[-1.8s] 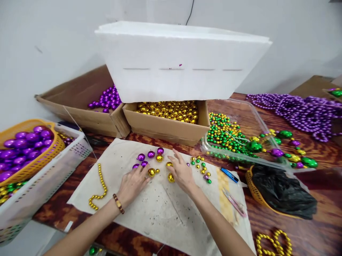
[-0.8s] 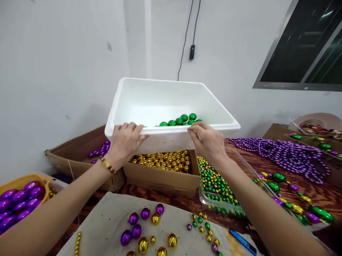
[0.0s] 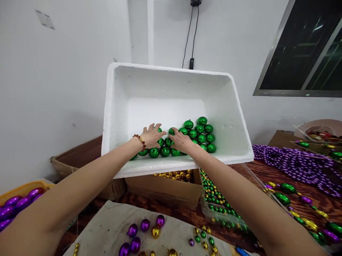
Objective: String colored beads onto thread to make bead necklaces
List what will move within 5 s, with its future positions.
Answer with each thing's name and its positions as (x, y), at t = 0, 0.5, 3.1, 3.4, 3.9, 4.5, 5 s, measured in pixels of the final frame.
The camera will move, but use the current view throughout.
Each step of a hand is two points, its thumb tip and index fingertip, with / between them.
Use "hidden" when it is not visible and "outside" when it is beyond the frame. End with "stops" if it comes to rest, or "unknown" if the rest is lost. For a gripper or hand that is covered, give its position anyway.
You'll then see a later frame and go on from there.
white foam box: (175, 119) (175, 119) (181, 118) (184, 122) (167, 132) (170, 140) (170, 140)
bunch of large green beads: hidden hidden (158, 122) (146, 155) (128, 205) (126, 209) (124, 210)
large green bead: hidden hidden (171, 139) (168, 125) (165, 116) (141, 214) (138, 214)
large green bead: (172, 133) (171, 130) (167, 125) (172, 116) (178, 104) (154, 205) (149, 197)
left hand: (158, 147)/(165, 136) (162, 147)/(160, 139) (167, 122)/(158, 119) unknown
right hand: (173, 146)/(169, 139) (172, 145)/(168, 135) (169, 145)/(175, 132) (164, 128)/(172, 123) (164, 120)/(172, 116) (137, 221)/(140, 205) (139, 218)/(144, 204)

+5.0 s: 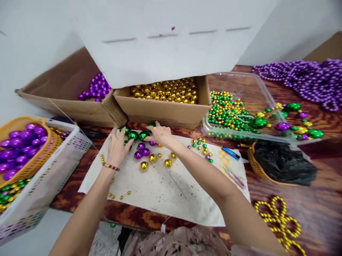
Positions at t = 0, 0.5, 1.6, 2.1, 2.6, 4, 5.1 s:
large green bead: (151, 126) (197, 135) stops
long threading needle: (178, 186) (177, 185) (183, 187) (195, 197) (213, 186) (237, 177) (193, 188)
left hand: (133, 139)/(126, 128) (159, 157)/(161, 155) (158, 154)/(160, 150) (199, 159)/(200, 159) (191, 145)/(193, 144) (198, 170)/(202, 169) (183, 166)/(183, 159)
right hand: (143, 137)/(147, 128) (187, 188)/(186, 187) (194, 197)/(190, 201) (207, 207)/(203, 212) (217, 200)/(212, 200) (235, 193)/(231, 194) (202, 207)/(198, 211)

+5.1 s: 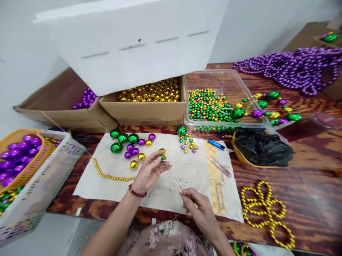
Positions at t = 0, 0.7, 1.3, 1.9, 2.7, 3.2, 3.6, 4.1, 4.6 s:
long threading needle: (174, 178) (167, 173) (160, 174) (154, 174) (150, 173) (150, 172) (151, 172) (157, 157) (165, 168)
small green bead: (162, 158) (172, 185) (165, 185) (159, 186) (156, 185) (155, 184) (154, 179) hidden hidden
large purple bead: (128, 155) (128, 155) (125, 154) (140, 157) (139, 156) (137, 157) (142, 161) (159, 169) (169, 179)
left hand: (162, 158)/(164, 153) (163, 174)/(164, 167) (130, 156)/(127, 152) (142, 160)/(140, 151) (138, 158)/(137, 149) (135, 160)/(135, 150) (142, 164)/(141, 154) (156, 158)/(159, 153) (181, 140)/(179, 140)
right hand: (184, 195)/(181, 200) (176, 189)/(174, 195) (168, 190)/(166, 193) (163, 189)/(161, 195) (159, 188)/(157, 193) (158, 187)/(155, 191) (156, 184)/(153, 188) (163, 179)/(160, 182) (173, 187)/(170, 191)

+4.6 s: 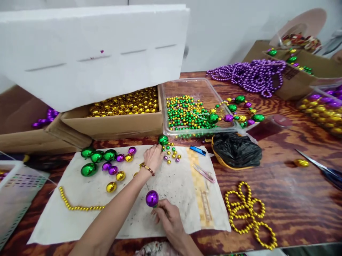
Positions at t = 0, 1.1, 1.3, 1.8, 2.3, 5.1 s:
long threading needle: (148, 186) (151, 174) (140, 180) (132, 184) hidden (202, 162)
small green bead: hidden (156, 198) (147, 204) (139, 212) (126, 209) hidden
large purple bead: (152, 198) (154, 187) (144, 193) (136, 200) (124, 196) (70, 234)
small gold bead: hidden (146, 161) (130, 169) (119, 173) (129, 183) (86, 212)
left hand: (164, 151)/(162, 151) (145, 160)/(148, 158) (128, 168)/(132, 166) (119, 173)/(121, 168) (128, 177)/(134, 176) (92, 175)/(91, 166)
right hand: (157, 208)/(154, 213) (158, 204)/(157, 208) (152, 210)/(151, 216) (146, 216)/(146, 224) (137, 204)/(139, 205) (193, 195)/(194, 190)

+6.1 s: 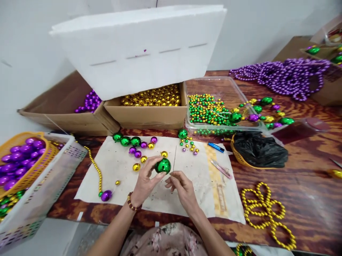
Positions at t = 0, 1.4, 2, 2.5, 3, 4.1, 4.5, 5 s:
large green bead: (163, 166) (148, 153) (155, 162) (163, 169) (185, 179) (177, 177) (175, 177) (174, 173)
long threading needle: (174, 160) (158, 174) (159, 175) (161, 155) (182, 166) (171, 162) (169, 160) (170, 159)
left hand: (164, 172)/(163, 159) (146, 156)/(146, 144) (154, 169)/(153, 152) (162, 178)/(161, 159) (183, 151)/(187, 150) (167, 148)/(167, 147) (166, 149)/(164, 147) (169, 151)/(167, 146)
right hand: (172, 176)/(170, 177) (164, 187)/(162, 190) (162, 182)/(159, 184) (166, 175)/(164, 180) (188, 186)/(184, 191) (182, 189)/(180, 195) (181, 190)/(179, 195) (180, 186)/(179, 186)

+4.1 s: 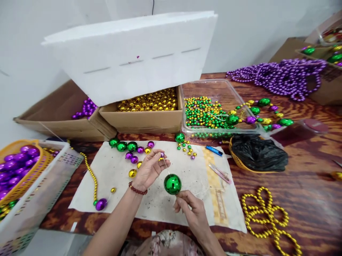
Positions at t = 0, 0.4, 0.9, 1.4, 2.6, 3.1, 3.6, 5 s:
large green bead: (173, 184) (171, 184) (170, 179) (172, 193) hidden hidden (113, 191) (113, 191)
long threading needle: (167, 168) (165, 166) (165, 164) (185, 173) hidden (170, 177) (163, 182) (162, 179)
small purple bead: (162, 154) (160, 155) (161, 156) hidden (126, 190) stops
large gold bead: (133, 173) (133, 173) (133, 173) (133, 173) (132, 174) (135, 168) (151, 160) (155, 167)
left hand: (162, 154)/(162, 153) (160, 155)/(159, 153) (163, 157)/(162, 151) (181, 179)/(183, 186) (130, 180)/(130, 175) (137, 169)/(138, 162) (151, 159)/(152, 154) (159, 171)/(159, 159)
right hand: (178, 197)/(176, 203) (177, 198)/(175, 203) (176, 193)/(175, 193) (186, 176)/(184, 175) (241, 184)/(246, 181) (175, 192)/(173, 192) (170, 196)/(166, 199) (164, 185)/(160, 188)

